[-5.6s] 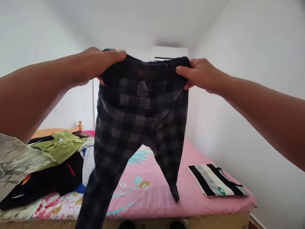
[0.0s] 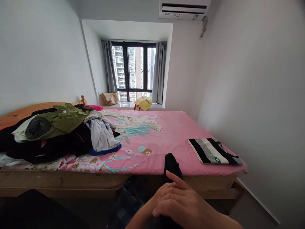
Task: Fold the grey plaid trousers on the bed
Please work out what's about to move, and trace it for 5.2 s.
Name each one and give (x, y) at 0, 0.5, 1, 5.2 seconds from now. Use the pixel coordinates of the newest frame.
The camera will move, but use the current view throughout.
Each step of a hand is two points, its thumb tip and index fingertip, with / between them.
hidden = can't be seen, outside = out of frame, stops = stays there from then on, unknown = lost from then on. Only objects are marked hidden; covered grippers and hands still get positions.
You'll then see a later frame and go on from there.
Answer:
grey plaid trousers: (143, 197) (156, 198) (168, 199) (193, 143)

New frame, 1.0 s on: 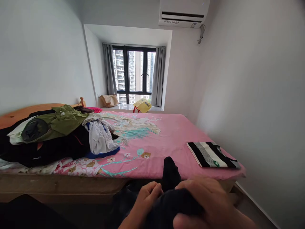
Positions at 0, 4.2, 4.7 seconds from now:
grey plaid trousers: (167, 204) (192, 147) (160, 158)
left hand: (157, 181)/(155, 195) (140, 179)/(142, 176) unknown

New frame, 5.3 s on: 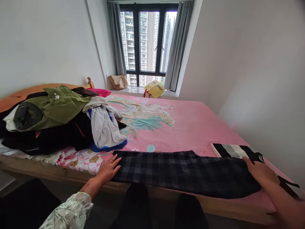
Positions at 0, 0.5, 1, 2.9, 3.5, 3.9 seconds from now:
grey plaid trousers: (183, 172) (170, 170) (165, 170) (161, 151) (171, 143) (189, 133)
left hand: (119, 166)/(121, 159) (119, 154)/(125, 149) (122, 152)/(122, 152) unknown
right hand: (245, 159)/(249, 168) (195, 151)/(187, 148) (192, 153)/(186, 153) (228, 163)/(226, 165) (267, 146)/(254, 146) (237, 163)/(228, 158)

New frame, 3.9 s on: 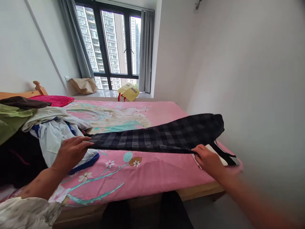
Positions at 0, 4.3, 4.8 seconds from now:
grey plaid trousers: (160, 137) (142, 167) (148, 160)
right hand: (198, 155)/(192, 152) (173, 145)/(175, 140) (136, 167)/(136, 155)

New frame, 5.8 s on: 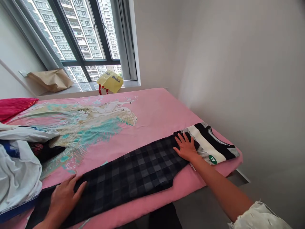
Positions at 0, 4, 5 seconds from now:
grey plaid trousers: (126, 176) (149, 175) (142, 178)
left hand: (87, 181)/(86, 173) (140, 170)/(141, 165) (120, 170)/(120, 160)

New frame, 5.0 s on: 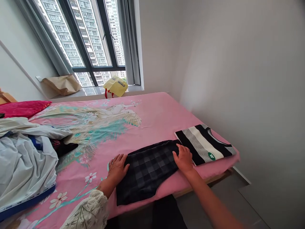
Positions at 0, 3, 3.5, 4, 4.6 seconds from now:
grey plaid trousers: (148, 170) (131, 181) (132, 178) (135, 180) (136, 178)
left hand: (129, 163)/(129, 155) (97, 189)/(99, 178) (105, 212)/(99, 190) (117, 201)/(115, 186) (111, 188)/(108, 174)

